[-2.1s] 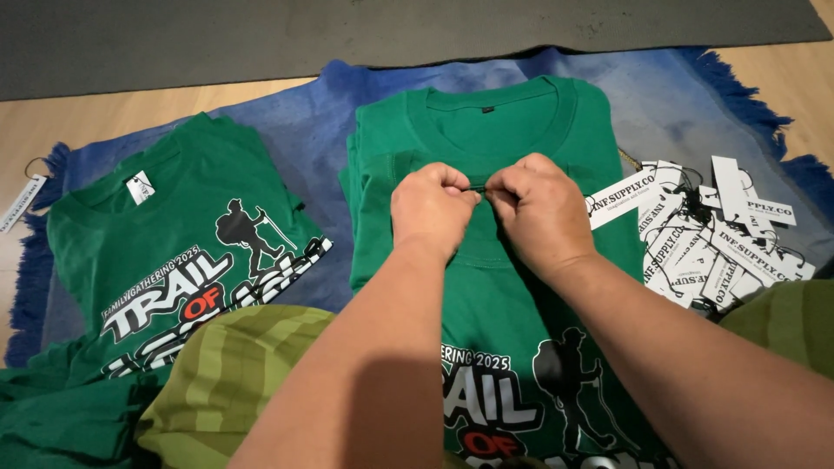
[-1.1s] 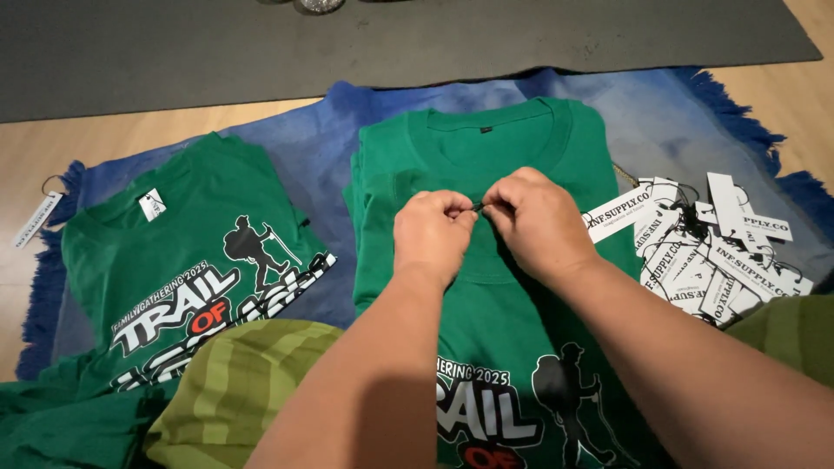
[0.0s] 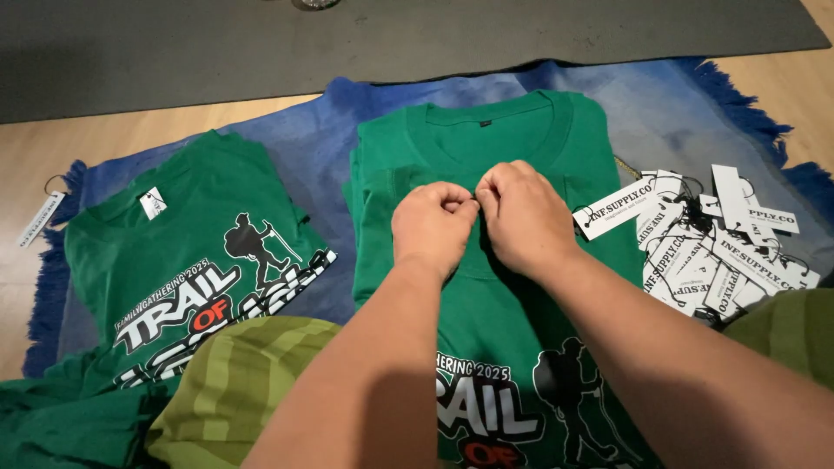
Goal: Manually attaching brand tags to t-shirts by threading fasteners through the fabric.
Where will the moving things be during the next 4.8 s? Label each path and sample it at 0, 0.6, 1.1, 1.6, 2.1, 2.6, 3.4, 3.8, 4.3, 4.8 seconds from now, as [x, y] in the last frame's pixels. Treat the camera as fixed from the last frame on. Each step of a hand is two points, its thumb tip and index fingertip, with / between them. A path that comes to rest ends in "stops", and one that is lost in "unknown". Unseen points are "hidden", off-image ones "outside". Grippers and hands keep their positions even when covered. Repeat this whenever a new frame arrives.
left hand: [472, 209]/[467, 210] [465, 208]/[467, 211] [461, 205]/[467, 206] [467, 208]/[463, 212] [462, 203]/[464, 207] [455, 199]/[464, 204] [461, 195]/[463, 202] stops

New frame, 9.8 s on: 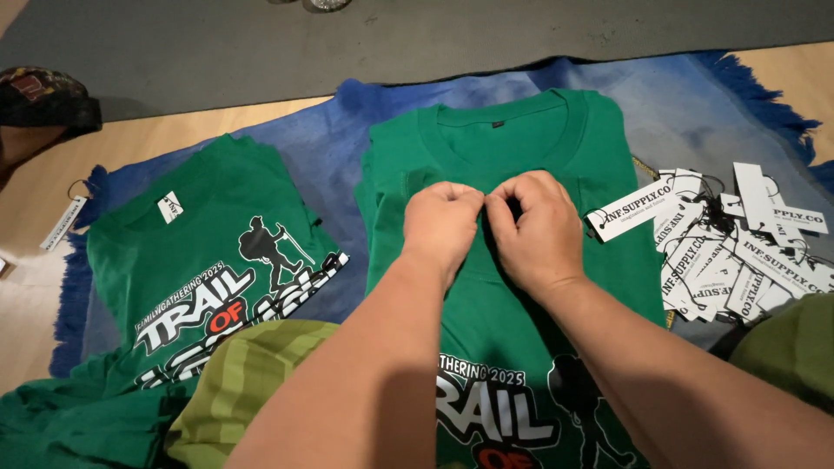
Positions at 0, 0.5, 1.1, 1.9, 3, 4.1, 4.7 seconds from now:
white brand tag with black string: [632, 210] [635, 207] [541, 215] [514, 237] [483, 241] [495, 257] [497, 229]
left hand: [475, 199]/[478, 200] [454, 188]/[466, 189] [430, 213]/[438, 226] [452, 287]/[453, 293] [494, 284]/[498, 279] [490, 271]/[486, 263] [481, 226]/[494, 232]
right hand: [493, 203]/[500, 208] [493, 199]/[501, 204] [537, 227]/[539, 199] [519, 250]/[533, 234] [489, 253]/[496, 247] [543, 196]/[561, 183] [480, 269]/[479, 262]

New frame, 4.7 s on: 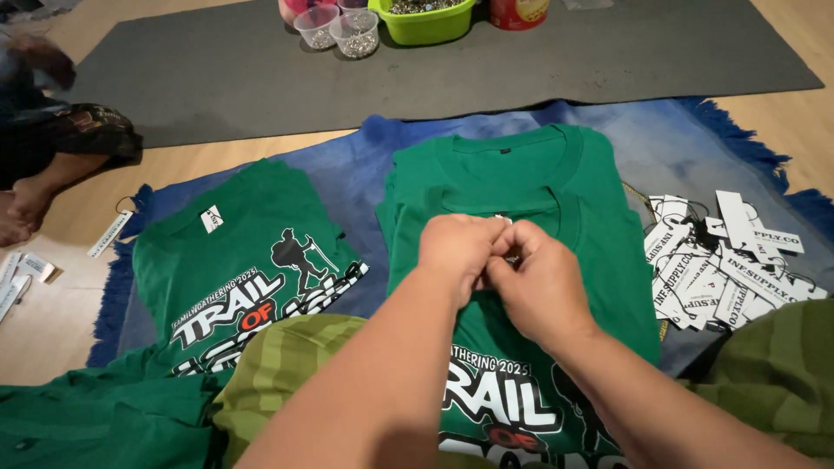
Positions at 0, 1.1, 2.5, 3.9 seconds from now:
white brand tag with black string: [504, 232] [520, 261] [510, 254] [492, 228]
left hand: [490, 230]/[501, 236] [507, 230]/[520, 212] [506, 248]/[506, 248] [495, 261]/[502, 261]
right hand: [490, 266]/[489, 260] [508, 242]/[546, 219] [516, 244]/[525, 248] [512, 235]/[518, 237]

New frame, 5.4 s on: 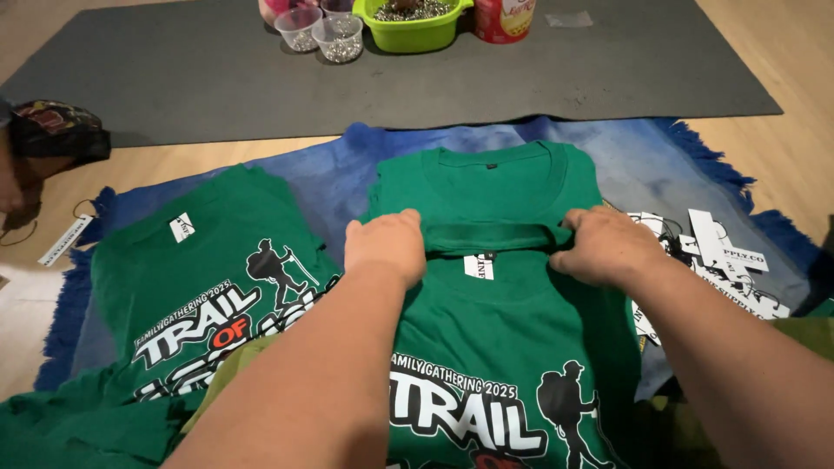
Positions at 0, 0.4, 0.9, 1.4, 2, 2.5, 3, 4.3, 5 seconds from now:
white brand tag with black string: [480, 266] [471, 242] [467, 248] [466, 244] [385, 223] [228, 225] [161, 214] [166, 233] [166, 233]
green printed t-shirt: [493, 365] [494, 349] [495, 347] [496, 346] [412, 311] [256, 288] [210, 262] [214, 282] [214, 282]
left hand: [401, 233]/[409, 236] [398, 219]/[368, 196] [409, 274]/[401, 272] [424, 299]/[409, 288] [301, 264]/[295, 247] [148, 257]/[135, 245] [97, 325]/[102, 312] [427, 331]/[415, 277] [468, 378]/[477, 302]
right hand: [559, 254]/[567, 231] [558, 240]/[568, 221] [574, 249]/[586, 237] [564, 296]/[570, 283] [407, 240]/[414, 213] [213, 224]/[220, 202] [227, 243]/[258, 213] [409, 289]/[404, 231] [484, 314]/[489, 260]

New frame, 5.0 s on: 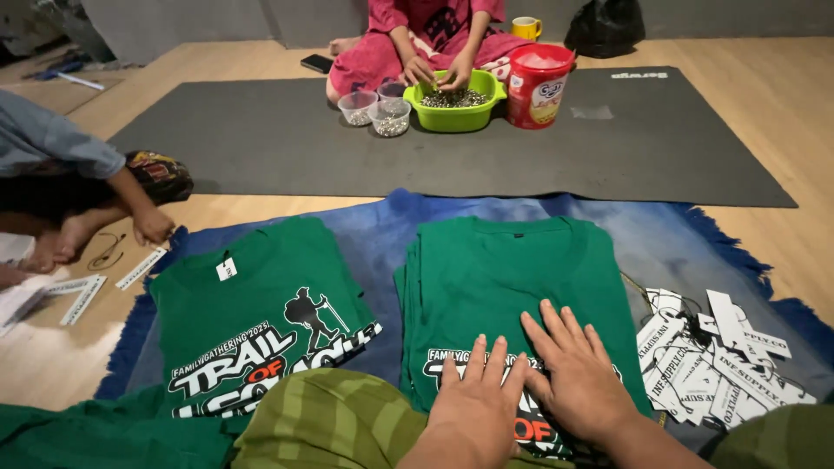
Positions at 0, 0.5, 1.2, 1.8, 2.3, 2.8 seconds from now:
green printed t-shirt: [521, 326] [521, 326] [521, 326] [521, 326] [525, 338] [539, 408]
left hand: [507, 433]/[517, 357] [516, 424]/[518, 394] [525, 415]/[543, 387] [521, 411]/[517, 390] [531, 381]/[524, 388] [576, 414]/[565, 387]
right hand: [523, 370]/[529, 318] [531, 364]/[532, 320] [538, 347]/[532, 327] [528, 361]/[525, 331] [532, 350]/[540, 328] [658, 370]/[651, 358]

